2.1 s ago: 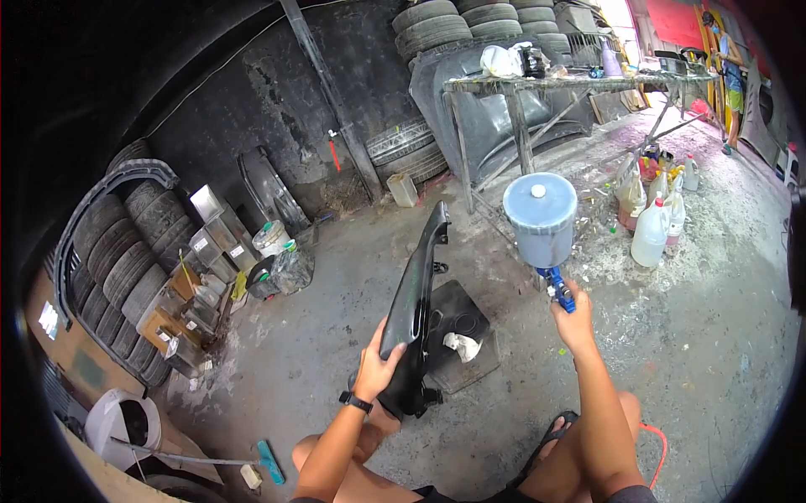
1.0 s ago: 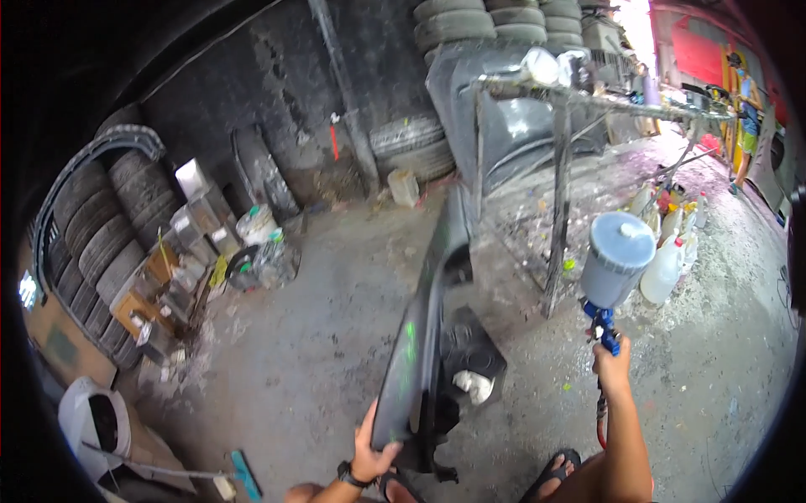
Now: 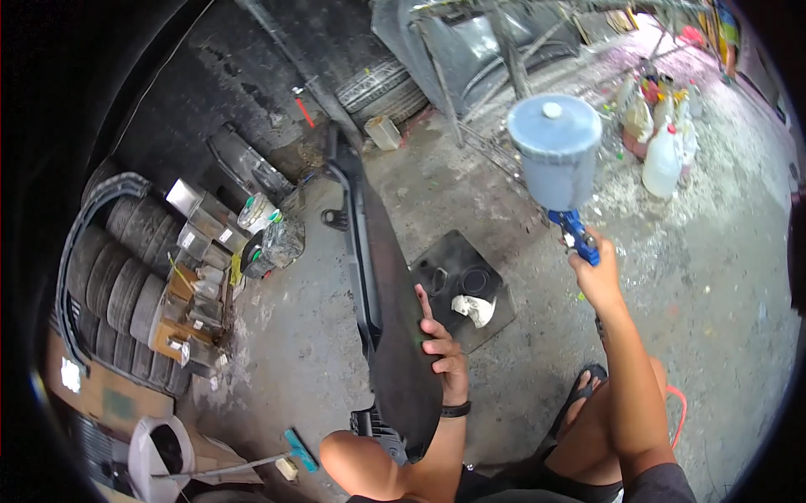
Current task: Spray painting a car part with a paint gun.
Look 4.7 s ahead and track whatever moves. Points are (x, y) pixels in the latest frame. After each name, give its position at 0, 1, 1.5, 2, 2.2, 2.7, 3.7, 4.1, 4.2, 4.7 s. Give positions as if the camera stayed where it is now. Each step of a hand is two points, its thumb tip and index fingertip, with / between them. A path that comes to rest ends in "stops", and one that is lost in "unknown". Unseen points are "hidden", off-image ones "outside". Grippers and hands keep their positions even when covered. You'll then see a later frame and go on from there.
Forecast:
black plastic body panel: (384, 296) (422, 284) (425, 289) (409, 278) (413, 276) (413, 276) (454, 305) (461, 316) (457, 311) (457, 325)
left hand: (408, 329)/(417, 290) (458, 338)/(468, 300) (454, 337)/(464, 304) (455, 356)/(466, 324) (454, 356)/(468, 328) (455, 349)/(476, 329) (443, 372)/(482, 346) (453, 387)/(487, 360) (451, 385)/(484, 358) (447, 387)/(478, 362)

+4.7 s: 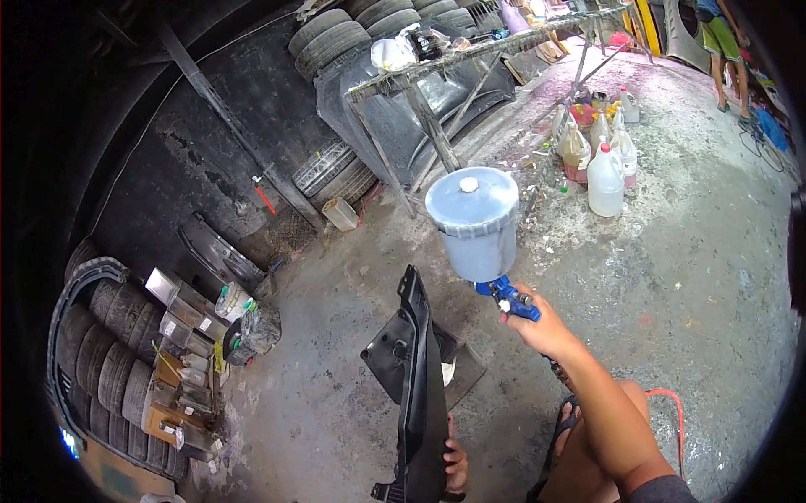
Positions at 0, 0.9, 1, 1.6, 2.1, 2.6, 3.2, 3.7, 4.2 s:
black plastic body panel: (422, 390) (427, 404) (428, 404) (425, 401) (424, 395) (401, 378) (407, 391) (419, 400) (444, 398)
blue paint spray gun with cup: (485, 264) (444, 296) (444, 297) (459, 276) (534, 223) (526, 230) (538, 228) stops
left hand: (424, 447)/(450, 420) (425, 445)/(453, 417) (424, 445)/(453, 416) (424, 448)/(450, 420) (432, 456)/(455, 428) (430, 465)/(439, 431) (415, 459)/(447, 424) (404, 469)/(457, 423) (431, 467)/(487, 464)
right hand: (505, 319)/(506, 299) (487, 341)/(484, 314) (487, 344)/(484, 316) (494, 324)/(490, 296) (533, 288)/(531, 268) (528, 293)/(525, 272) (540, 292)/(532, 279) stops

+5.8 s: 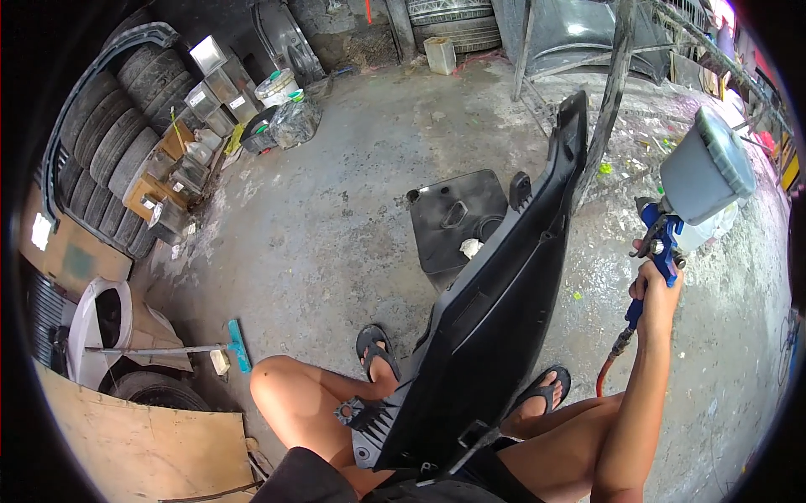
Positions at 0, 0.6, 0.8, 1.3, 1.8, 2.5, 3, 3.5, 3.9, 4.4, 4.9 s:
black plastic body panel: hidden hidden hidden (543, 312) (530, 289) (463, 238) (437, 195) (427, 184) (410, 194) (371, 189) (338, 195)
blue paint spray gun with cup: (680, 205) (681, 204) (679, 203) (681, 206) (681, 208) (664, 206) (659, 202) (650, 201) (638, 197) (592, 184) (558, 162)
right hand: (645, 263)/(640, 246) (645, 264)/(639, 244) (647, 266)/(640, 244) (649, 263)/(643, 243) (648, 266)/(643, 247) (637, 263)/(638, 245) (631, 264)/(636, 242) (627, 262)/(631, 241) (619, 259)/(625, 240) (589, 246)/(600, 219) (566, 221)/(573, 194)

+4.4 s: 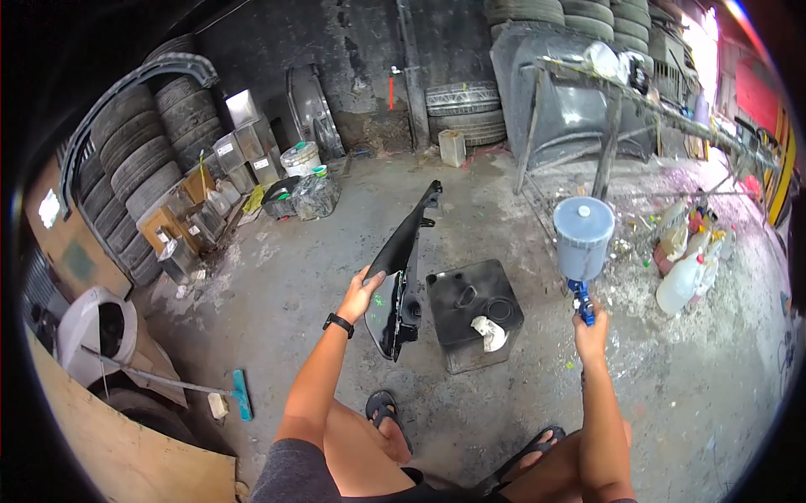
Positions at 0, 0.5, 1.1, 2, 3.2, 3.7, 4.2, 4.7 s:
black plastic body panel: (399, 270) (368, 272) (353, 293) (361, 257) (377, 297) (384, 302) (389, 316) (369, 308)
blue paint spray gun with cup: (581, 268) (553, 252) (536, 247) (631, 271) (611, 293) (609, 297) (615, 299) (605, 300)
left hand: (384, 275)/(383, 267) (356, 264)/(351, 265) (338, 277)/(344, 284) (361, 260)/(338, 258) (360, 280)/(350, 290) (364, 284)/(357, 294) (362, 300)/(364, 309) (352, 295)/(343, 306)
right hand: (578, 318)/(587, 295) (559, 300)/(565, 277) (534, 294)/(535, 290) (614, 312)/(615, 310) (614, 332)/(615, 329) (613, 334)/(613, 335) stops

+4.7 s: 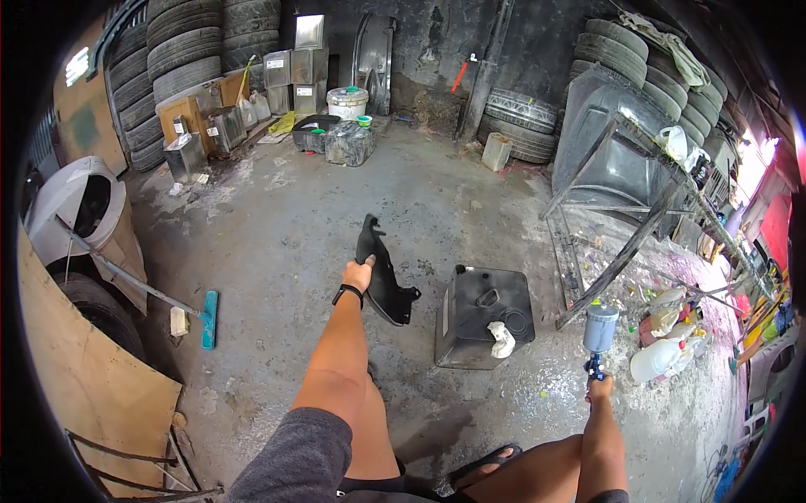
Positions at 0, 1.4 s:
black plastic body panel: (382, 274) (423, 236)
left hand: (371, 256)/(354, 263) (414, 238)/(402, 219)

